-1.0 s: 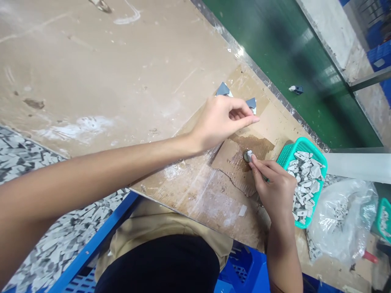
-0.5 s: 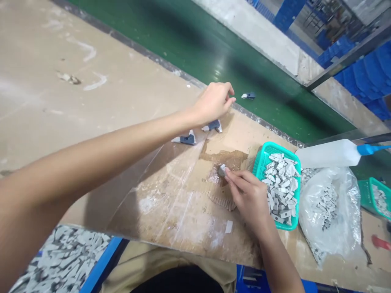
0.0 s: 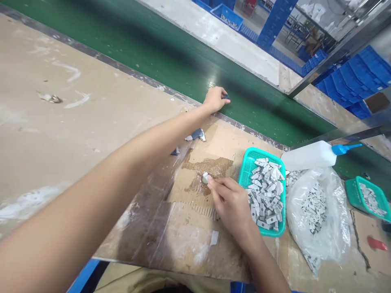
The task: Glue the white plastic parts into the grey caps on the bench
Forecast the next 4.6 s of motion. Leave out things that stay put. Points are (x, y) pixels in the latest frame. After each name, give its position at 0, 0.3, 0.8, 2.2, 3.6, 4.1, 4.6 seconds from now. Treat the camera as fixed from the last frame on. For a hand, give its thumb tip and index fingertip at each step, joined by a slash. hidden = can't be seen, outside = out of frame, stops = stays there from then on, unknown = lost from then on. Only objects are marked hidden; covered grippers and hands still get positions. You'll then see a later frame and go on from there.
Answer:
grey cap with white tip: (224, 96) (206, 124) (201, 171) (197, 168) (142, 137) stops
small white plastic part: (206, 177) (206, 178) (215, 174) (191, 181) hidden hidden hidden
small white plastic part: hidden hidden hidden hidden (251, 186) (213, 190) (208, 178)
left hand: (228, 102)/(227, 98) (210, 120)/(215, 124) (202, 177)/(204, 171) (197, 173)/(202, 161) (195, 156)/(197, 151) (209, 191)/(213, 184) (200, 163)/(203, 153)
right hand: (212, 185)/(204, 182) (213, 185)/(204, 181) (222, 184)/(216, 173) (241, 178)/(247, 158) (254, 185)/(252, 186) (213, 194)/(210, 184) (212, 184)/(208, 177)

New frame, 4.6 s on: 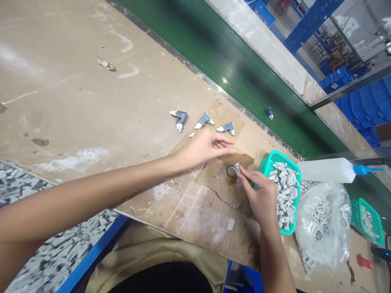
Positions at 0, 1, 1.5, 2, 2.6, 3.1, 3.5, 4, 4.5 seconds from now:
grey cap with white tip: (269, 112) (269, 112) (269, 112) (270, 87) (255, 154) (241, 171) (238, 172) (236, 170) (232, 161)
small white plastic part: (237, 168) (231, 169) (234, 167) (236, 167) (246, 168) (247, 173) (243, 173) (229, 171) (216, 169)
left hand: (236, 153)/(236, 145) (229, 137)/(230, 133) (241, 87)/(249, 84) (251, 89)/(247, 93) (237, 155)/(238, 142) (240, 181)/(240, 170) (239, 180)/(238, 171) (239, 181)/(238, 165) (225, 161)/(225, 153)
right hand: (240, 175)/(237, 168) (234, 177)/(232, 172) (239, 175)/(234, 169) (241, 173)/(232, 171) (250, 176)/(247, 167) (251, 181)/(251, 172) (247, 181)/(244, 172) (242, 178)/(236, 170) (306, 173)/(294, 166)

